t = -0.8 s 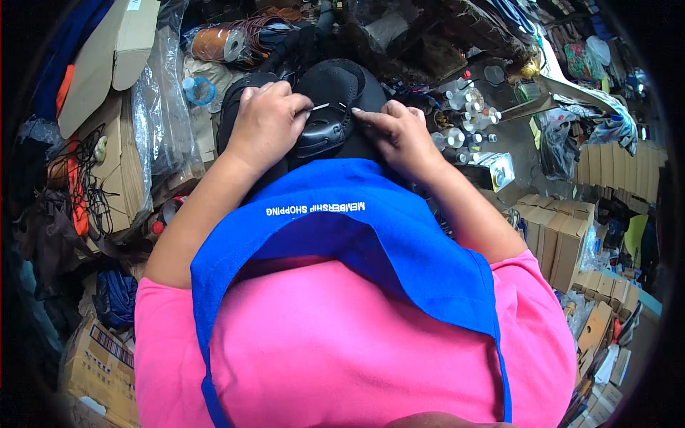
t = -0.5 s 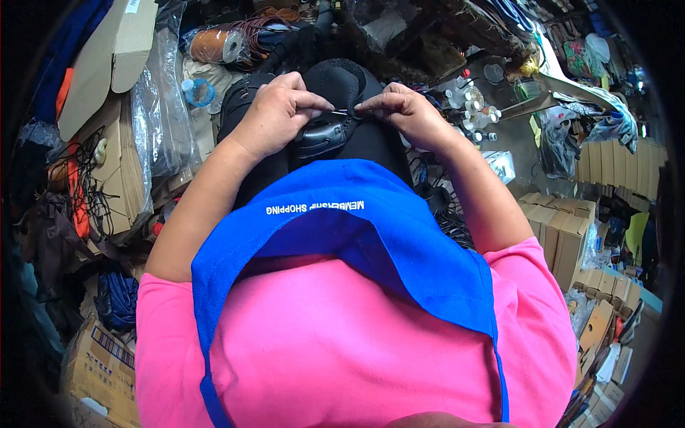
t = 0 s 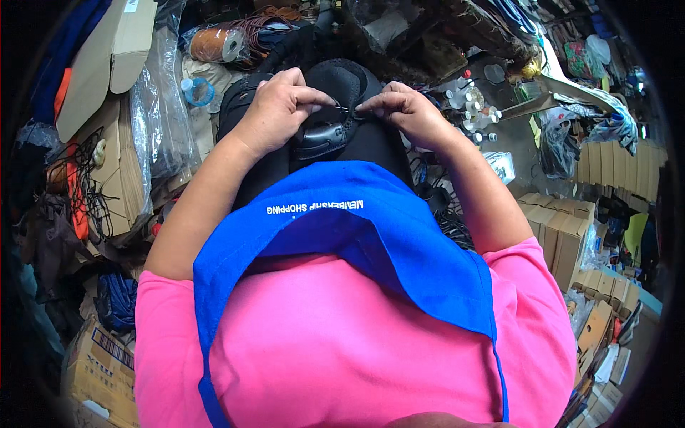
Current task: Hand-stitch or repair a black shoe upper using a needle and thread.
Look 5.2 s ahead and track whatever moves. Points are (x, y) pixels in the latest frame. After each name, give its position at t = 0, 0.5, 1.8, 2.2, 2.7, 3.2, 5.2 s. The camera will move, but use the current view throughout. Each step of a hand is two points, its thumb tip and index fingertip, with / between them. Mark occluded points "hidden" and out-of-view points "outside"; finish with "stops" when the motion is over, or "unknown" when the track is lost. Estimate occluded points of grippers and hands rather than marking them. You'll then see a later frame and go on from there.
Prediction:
metal sewing needle: (341, 109) (346, 111) (373, 110) (374, 111) (375, 111) (374, 110) (526, 185)
black sewing thread: (351, 116) (353, 117) (349, 108) (371, 120) (377, 126) (372, 122) (347, 112)
left hand: (309, 109)/(330, 100) (319, 113)/(334, 105) (323, 111)/(323, 102) (331, 109)/(336, 102) stops
right hand: (383, 116)/(361, 107) (376, 116)/(358, 108) (377, 119)/(381, 115) (389, 131)/(390, 118) (399, 138)/(400, 141) (385, 139)/(390, 127) (521, 182)/(523, 179)

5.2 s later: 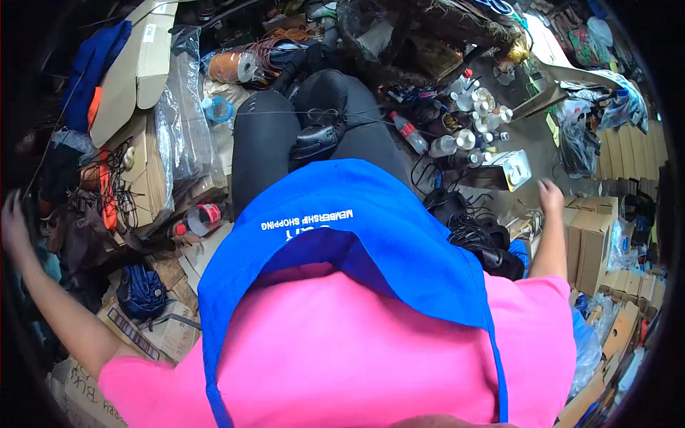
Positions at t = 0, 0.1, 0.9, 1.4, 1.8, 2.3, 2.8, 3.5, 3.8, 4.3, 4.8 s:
metal sewing needle: (542, 183) (538, 192) hidden hidden (442, 120) (357, 106) (345, 114) (358, 109) (364, 107) (373, 103) (369, 121)
black sewing thread: (321, 112) (320, 113) (339, 122) (333, 118) (362, 124) (357, 118) (353, 119) (349, 118) (347, 117) (344, 116) (333, 114)
right hand: (536, 181)/(538, 177) (533, 192)/(536, 187) (391, 134)/(396, 130) (429, 135)/(433, 132) (445, 129)/(444, 121) (369, 110)/(367, 102) (358, 119)/(354, 111) (352, 116)/(346, 111) (341, 121)/(348, 112) (380, 103)/(384, 99) (389, 123)/(399, 122)

